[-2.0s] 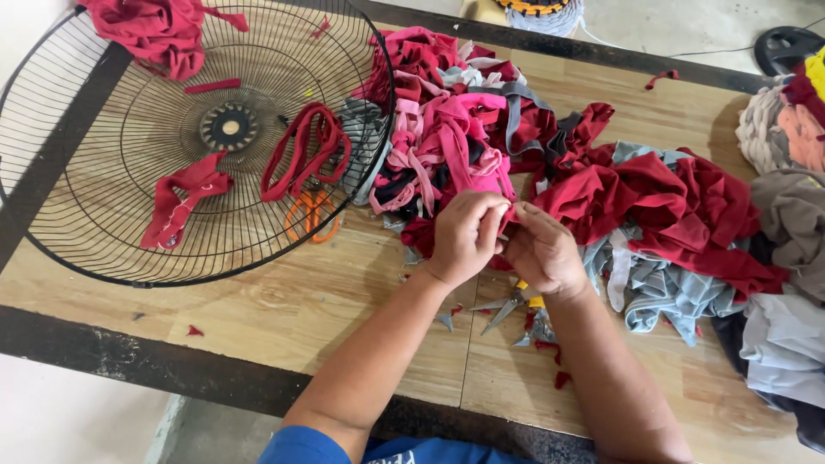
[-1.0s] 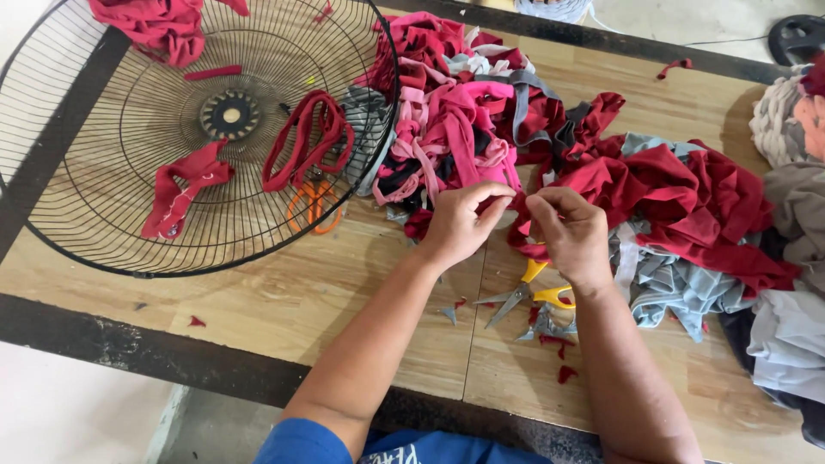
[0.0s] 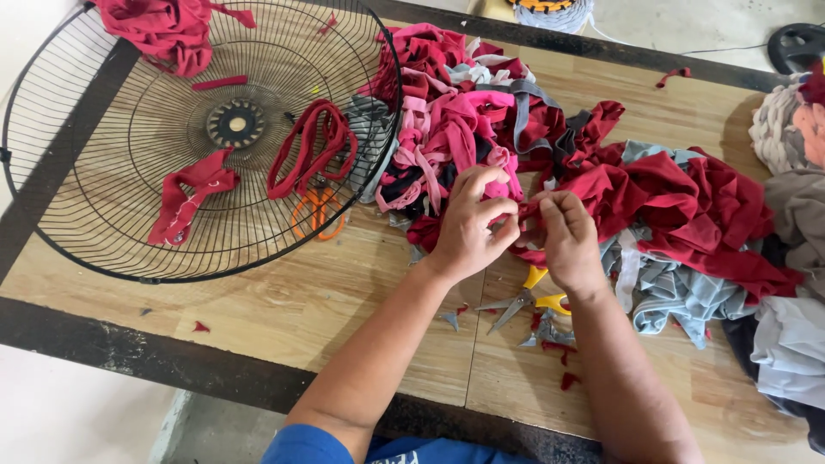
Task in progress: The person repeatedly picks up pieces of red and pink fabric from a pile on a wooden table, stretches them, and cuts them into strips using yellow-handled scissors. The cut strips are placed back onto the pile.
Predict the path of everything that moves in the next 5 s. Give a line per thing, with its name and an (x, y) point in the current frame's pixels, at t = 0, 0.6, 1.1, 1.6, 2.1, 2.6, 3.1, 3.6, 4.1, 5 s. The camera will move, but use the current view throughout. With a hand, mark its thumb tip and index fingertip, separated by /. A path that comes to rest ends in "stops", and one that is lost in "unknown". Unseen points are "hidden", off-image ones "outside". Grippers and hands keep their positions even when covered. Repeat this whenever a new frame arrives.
long dark red fabric strip: (526, 211) (518, 218) (530, 212) (528, 215) (525, 227) (532, 215) (520, 217) (534, 205) (521, 213) (535, 233)
left hand: (516, 214)/(515, 212) (500, 230)/(502, 207) (501, 218)/(501, 189) (497, 231)/(504, 200) (520, 235)/(523, 211) (511, 235)/(514, 218) (513, 223)/(509, 234) (489, 191)/(467, 217) (512, 230)/(528, 196) (522, 243)/(525, 224)
right hand: (547, 199)/(532, 201) (542, 230)/(538, 207) (559, 212)/(566, 198) (556, 212)/(567, 206) (532, 230)/(534, 225) (553, 213)/(554, 206) (527, 232)/(520, 222) (594, 199)/(596, 192) (536, 227)/(532, 216) (542, 204)/(548, 234)

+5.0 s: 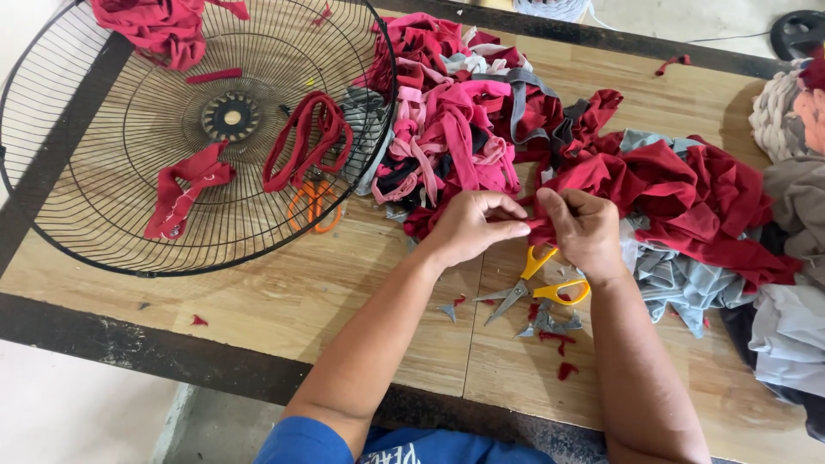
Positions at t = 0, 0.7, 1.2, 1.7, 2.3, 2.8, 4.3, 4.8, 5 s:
long dark red fabric strip: (535, 223) (542, 220) (520, 231) (526, 223) (540, 234) (552, 234) (520, 208) (529, 226) (538, 228)
left hand: (522, 233)/(526, 214) (517, 234)/(514, 236) (533, 244)/(532, 185) (534, 235)/(513, 244) (528, 246)/(505, 254) (522, 255)/(497, 265) (474, 204)/(477, 172) (520, 238)/(505, 245) (514, 245)/(508, 249)
right hand: (542, 193)/(548, 224) (575, 181)/(577, 205) (536, 194)/(552, 224) (531, 197)/(535, 239) (551, 186)/(578, 222) (579, 181)/(599, 214) (577, 182)/(576, 212) (556, 178)/(539, 177) (580, 174)/(565, 165)

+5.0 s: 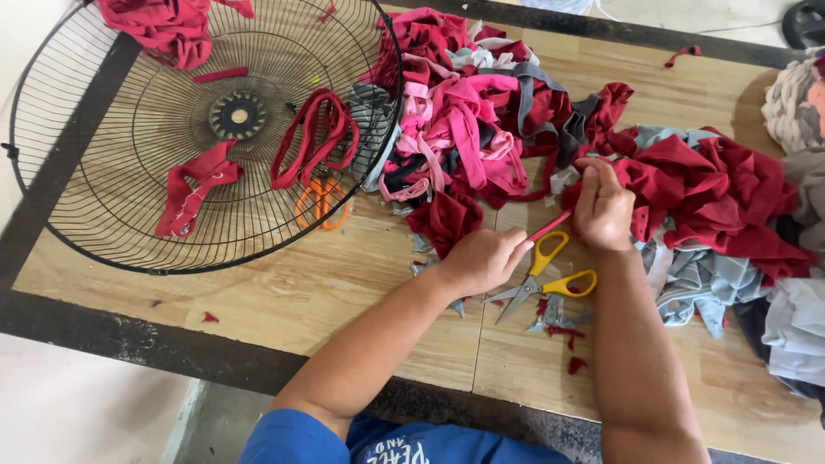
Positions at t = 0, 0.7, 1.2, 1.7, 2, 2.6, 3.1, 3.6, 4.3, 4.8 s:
long dark red fabric strip: (549, 227) (561, 218) (547, 202) (520, 223) (535, 231) (555, 209) (538, 207) (538, 226) (548, 218) (491, 171)
left hand: (525, 245)/(518, 248) (505, 232)/(489, 239) (479, 201)/(470, 208) (521, 241)/(513, 245) (530, 238)/(504, 253) (481, 212)/(464, 229) (494, 208)/(510, 161) (531, 237)/(508, 251) (522, 235)/(502, 255) (467, 186)/(477, 199)
right hand: (592, 172)/(576, 163) (655, 176)/(644, 163) (646, 175)/(635, 160) (526, 200)/(522, 171) (550, 190)/(533, 173) (664, 174)/(655, 158) (570, 171)/(566, 146) (555, 183)/(539, 166) (594, 170)/(584, 150) (582, 179)/(580, 173)

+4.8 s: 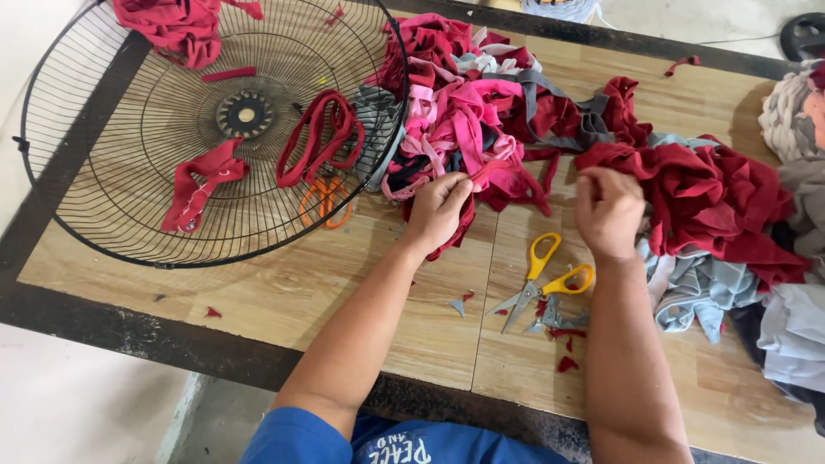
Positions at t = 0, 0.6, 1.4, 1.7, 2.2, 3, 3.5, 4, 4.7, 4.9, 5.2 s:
long dark red fabric strip: (492, 170) (564, 188) (530, 197) (533, 204) (551, 218) (523, 197) (518, 192) (511, 200) (494, 201) (496, 199) (494, 193)
left hand: (469, 184)/(478, 197) (492, 205)/(475, 222) (494, 209)/(486, 226) (515, 208)/(501, 176) (528, 239)/(523, 245) (505, 209)/(515, 218) (503, 206)/(513, 214) (513, 211)/(510, 196) (490, 194)/(500, 190) (491, 191)/(495, 185) (490, 191)/(490, 188)
right hand: (582, 179)/(580, 173) (658, 164)/(645, 165) (592, 167)/(582, 154) (563, 176)/(559, 155) (586, 184)/(594, 184) (573, 170)/(579, 150) (533, 188)/(535, 172) (517, 188)/(524, 180) (502, 201)/(500, 194) stops

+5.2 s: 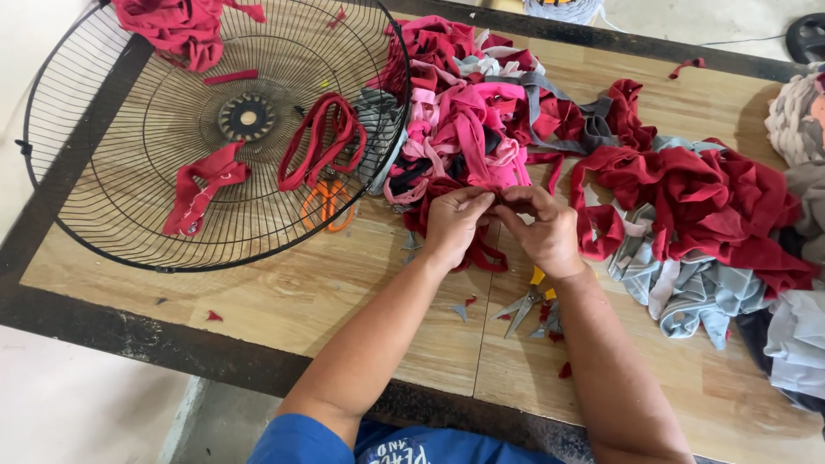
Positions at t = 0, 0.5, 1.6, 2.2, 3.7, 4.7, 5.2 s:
long dark red fabric strip: (496, 197) (493, 198) (497, 199) (482, 202) (518, 215) (513, 211) (544, 230)
left hand: (492, 195)/(493, 191) (486, 193)/(488, 194) (490, 190)/(496, 190) (462, 177)/(477, 174) (510, 222)/(507, 225) (513, 223)/(515, 221) (529, 245)/(531, 242)
right hand: (502, 211)/(509, 198) (507, 202)/(502, 203) (493, 213)/(504, 188) (487, 223)/(495, 201) (522, 197)/(518, 186) (519, 197)/(501, 182) (576, 179)/(566, 166)

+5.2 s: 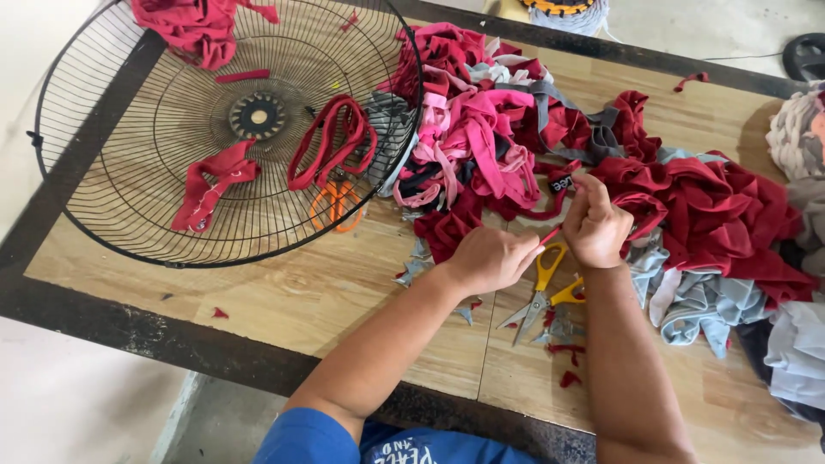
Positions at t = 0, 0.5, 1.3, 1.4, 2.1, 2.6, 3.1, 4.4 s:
long dark red fabric strip: (550, 236) (586, 239) (550, 238) (559, 237) (523, 233) (544, 239) (578, 238) (558, 235)
left hand: (535, 250)/(536, 248) (531, 255)/(519, 261) (527, 248)/(530, 250) (535, 252)/(531, 255) (527, 246)/(514, 252) (530, 243)/(520, 249) (533, 254)/(517, 259) (529, 253)/(506, 269)
right hand: (584, 187)/(574, 174) (682, 199)/(687, 182) (580, 196)/(577, 180) (600, 189)/(597, 173) (527, 212)/(533, 193) (565, 196)/(557, 177) (667, 195)/(682, 175) (615, 186)/(621, 165)

